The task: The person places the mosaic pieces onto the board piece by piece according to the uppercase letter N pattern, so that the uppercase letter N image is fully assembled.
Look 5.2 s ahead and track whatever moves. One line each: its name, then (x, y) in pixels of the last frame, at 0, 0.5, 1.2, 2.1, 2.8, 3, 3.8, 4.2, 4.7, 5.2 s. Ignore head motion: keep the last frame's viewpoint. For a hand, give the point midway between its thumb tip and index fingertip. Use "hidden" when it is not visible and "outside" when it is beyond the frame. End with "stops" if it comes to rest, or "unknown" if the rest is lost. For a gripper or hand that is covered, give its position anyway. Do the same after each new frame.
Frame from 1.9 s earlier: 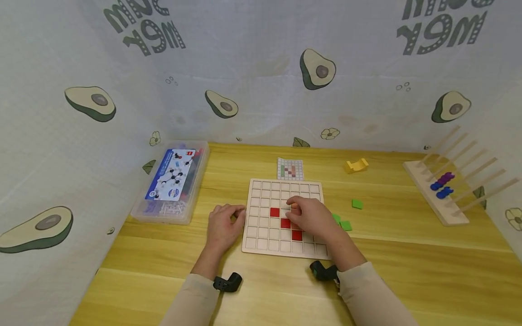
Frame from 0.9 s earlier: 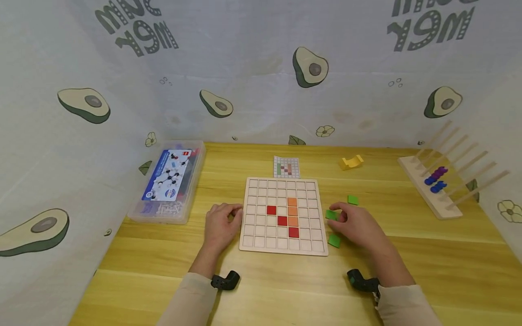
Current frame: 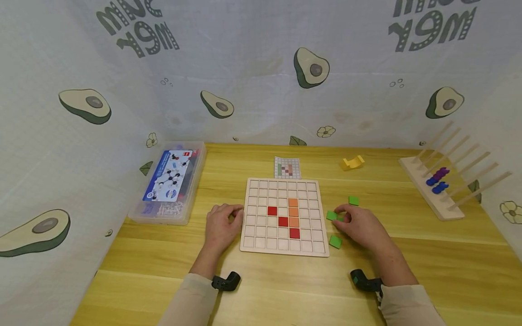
green square mosaic tile: (331, 216) (331, 215) (317, 203) (270, 202) (262, 201) stops
right hand: (345, 220) (345, 220) (330, 206) (282, 205) (273, 203) (273, 202) (272, 202) (273, 202) (280, 203) (308, 213)

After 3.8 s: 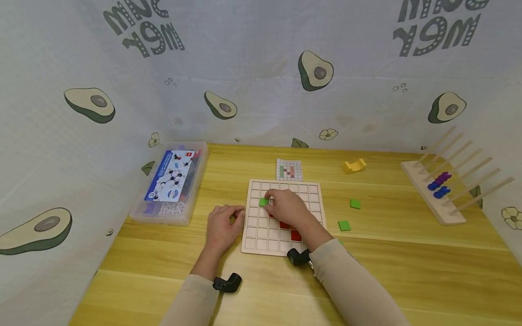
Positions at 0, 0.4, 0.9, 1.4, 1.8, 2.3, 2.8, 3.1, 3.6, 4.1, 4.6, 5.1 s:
green square mosaic tile: (344, 225) (344, 225) (344, 225) (344, 225) (344, 225) (344, 225) (344, 226) (344, 227) (341, 222) (331, 222) (315, 223) (300, 225)
right hand: (274, 204) (275, 204) (282, 205) (310, 215) (340, 221) (359, 229) (359, 228) (358, 229) (355, 227) (345, 226) (327, 228) (314, 230)

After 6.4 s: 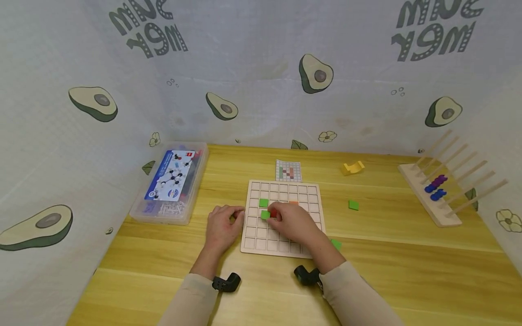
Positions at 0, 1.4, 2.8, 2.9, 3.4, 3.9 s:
right hand: (276, 219) (275, 213) (340, 213) (348, 213) (368, 208) (369, 208)

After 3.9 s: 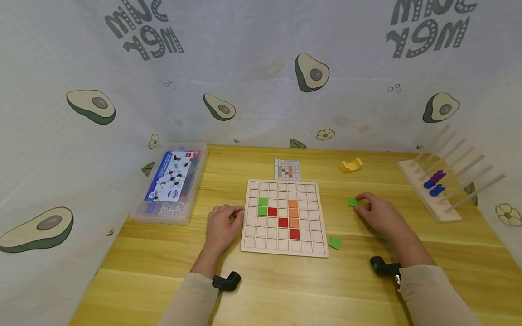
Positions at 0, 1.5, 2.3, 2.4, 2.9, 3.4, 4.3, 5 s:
green square mosaic tile: (352, 202) (317, 212) (285, 221) (282, 221) (264, 220) stops
right hand: (367, 205) (331, 215) (298, 225) (295, 226) (275, 225) (273, 223) (321, 230) (348, 249)

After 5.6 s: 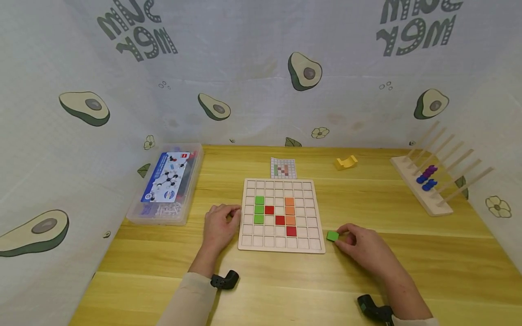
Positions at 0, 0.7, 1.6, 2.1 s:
green square mosaic tile: (333, 235) (302, 224) (265, 230) (258, 229)
right hand: (347, 241) (316, 230) (278, 234) (270, 233)

